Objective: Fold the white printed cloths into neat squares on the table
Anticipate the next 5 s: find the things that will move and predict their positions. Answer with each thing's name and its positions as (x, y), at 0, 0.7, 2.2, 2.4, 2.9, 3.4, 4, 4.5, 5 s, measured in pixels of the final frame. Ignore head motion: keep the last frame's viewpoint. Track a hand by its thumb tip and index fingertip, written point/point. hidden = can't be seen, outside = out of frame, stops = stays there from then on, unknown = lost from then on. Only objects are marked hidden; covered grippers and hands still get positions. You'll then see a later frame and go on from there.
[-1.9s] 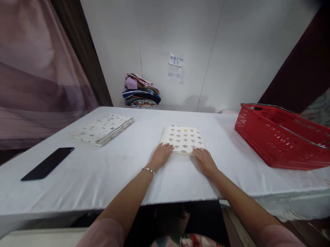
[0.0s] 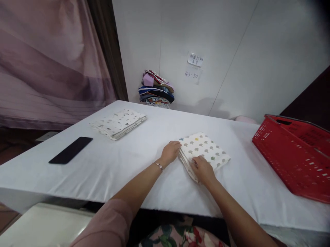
folded white cloth with grey tree print: (203, 154) (202, 154) (202, 153) (202, 153) (202, 152) (201, 154) (202, 156) (188, 147) (187, 146)
left hand: (179, 148)/(182, 147) (176, 147)/(180, 150) (177, 149)/(179, 151) (177, 149)/(180, 151) (176, 150)/(179, 151) (179, 158)/(180, 161) (184, 152)/(180, 147) (173, 145)/(169, 139) (173, 153)/(173, 149)
right hand: (192, 163)/(192, 163) (194, 163)/(191, 166) (192, 167)/(187, 162) (191, 167)/(188, 163) (189, 170)/(187, 163) (206, 178)/(198, 169) (221, 163)/(223, 159) (203, 150)/(207, 142) (202, 158)/(199, 153)

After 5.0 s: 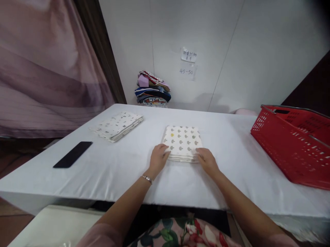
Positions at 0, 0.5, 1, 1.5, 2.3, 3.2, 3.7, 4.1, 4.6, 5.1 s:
left hand: (169, 151)/(169, 147) (174, 155)/(175, 155) (175, 155)/(175, 156) (173, 157)/(173, 159) (175, 158)/(175, 159) (176, 150)/(176, 147) (176, 152)/(175, 144) (177, 147)/(172, 138) (178, 148)/(173, 139) (173, 151)/(166, 142)
right hand: (198, 153)/(195, 149) (188, 156)/(186, 155) (190, 155)/(188, 157) (190, 158)/(187, 158) (189, 148)/(189, 141) (183, 147)/(186, 142) (187, 138)/(189, 134) (186, 137)/(189, 134) (189, 135)/(191, 131) (195, 141)/(200, 136)

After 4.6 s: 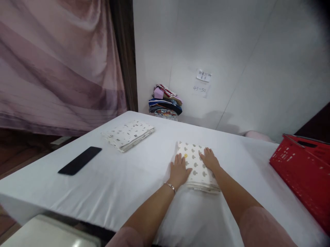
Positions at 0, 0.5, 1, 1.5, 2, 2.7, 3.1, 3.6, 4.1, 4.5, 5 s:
folded white cloth with grey tree print: (196, 165) (194, 168) (197, 171) (195, 170) (191, 170) (188, 167) (183, 165) (191, 163) (192, 165) (181, 165) (182, 162)
left hand: (191, 169)/(185, 157) (186, 172)/(179, 160) (186, 172)/(179, 161) (181, 175)/(174, 165) (181, 176)/(175, 165) (181, 177)/(176, 165) (175, 172)/(170, 160) (174, 171)/(170, 160) (173, 167)/(167, 156) (156, 149)/(149, 144) (182, 183)/(182, 175)
right hand: (202, 155)/(204, 149) (209, 164)/(214, 157) (214, 175)/(220, 166) (187, 159)/(186, 151) (178, 143)/(180, 142) (174, 146)/(176, 144) unknown

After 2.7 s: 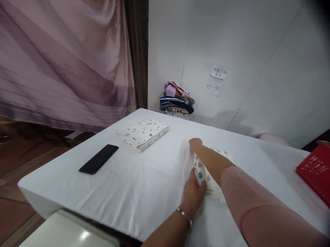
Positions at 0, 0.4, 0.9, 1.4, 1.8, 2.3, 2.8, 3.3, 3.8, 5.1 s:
folded white cloth with grey tree print: (213, 173) (211, 171) (216, 168) (219, 171) (206, 170) (206, 167) (207, 168) (209, 168) (207, 169) (206, 171)
left hand: (203, 182)/(195, 168) (195, 176)/(188, 163) (194, 175)/(188, 162) (192, 170)/(185, 158) (173, 149)/(165, 144) (206, 189)/(204, 180) (203, 190)/(202, 180) (203, 190)/(201, 180) (204, 196)/(204, 182) (171, 163)/(172, 165)

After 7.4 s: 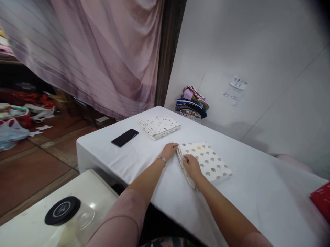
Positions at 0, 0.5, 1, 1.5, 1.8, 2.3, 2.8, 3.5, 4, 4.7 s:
right hand: (186, 161)/(183, 159) (185, 161)/(182, 157) (184, 161)/(182, 156) (184, 161)/(182, 156) (184, 161)/(182, 156) (185, 162)/(181, 160) (184, 161)/(181, 160) (182, 163)/(180, 160) (184, 170)/(181, 165) (180, 188)/(177, 179)

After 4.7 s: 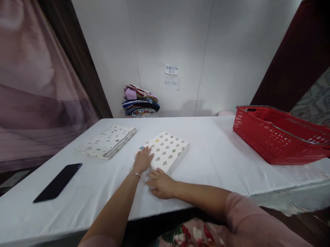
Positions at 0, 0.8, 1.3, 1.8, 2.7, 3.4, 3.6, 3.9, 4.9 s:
folded white cloth with grey tree print: (164, 151) (164, 149) (163, 152) (174, 152) (199, 155) stops
left hand: (152, 155)/(151, 149) (156, 152)/(152, 146) (155, 153)/(152, 148) (161, 152)/(157, 147) (173, 151)/(169, 146) (171, 146)/(172, 152) (171, 151)/(173, 154) (172, 151)/(174, 153) (169, 145)/(168, 148)
right hand: (151, 187)/(146, 182) (155, 182)/(156, 164) (172, 147)/(171, 144) (187, 146)/(189, 146) (183, 178)/(180, 163) (184, 180)/(180, 168) (184, 180)/(179, 168) (184, 180)/(179, 168) (181, 183)/(178, 167)

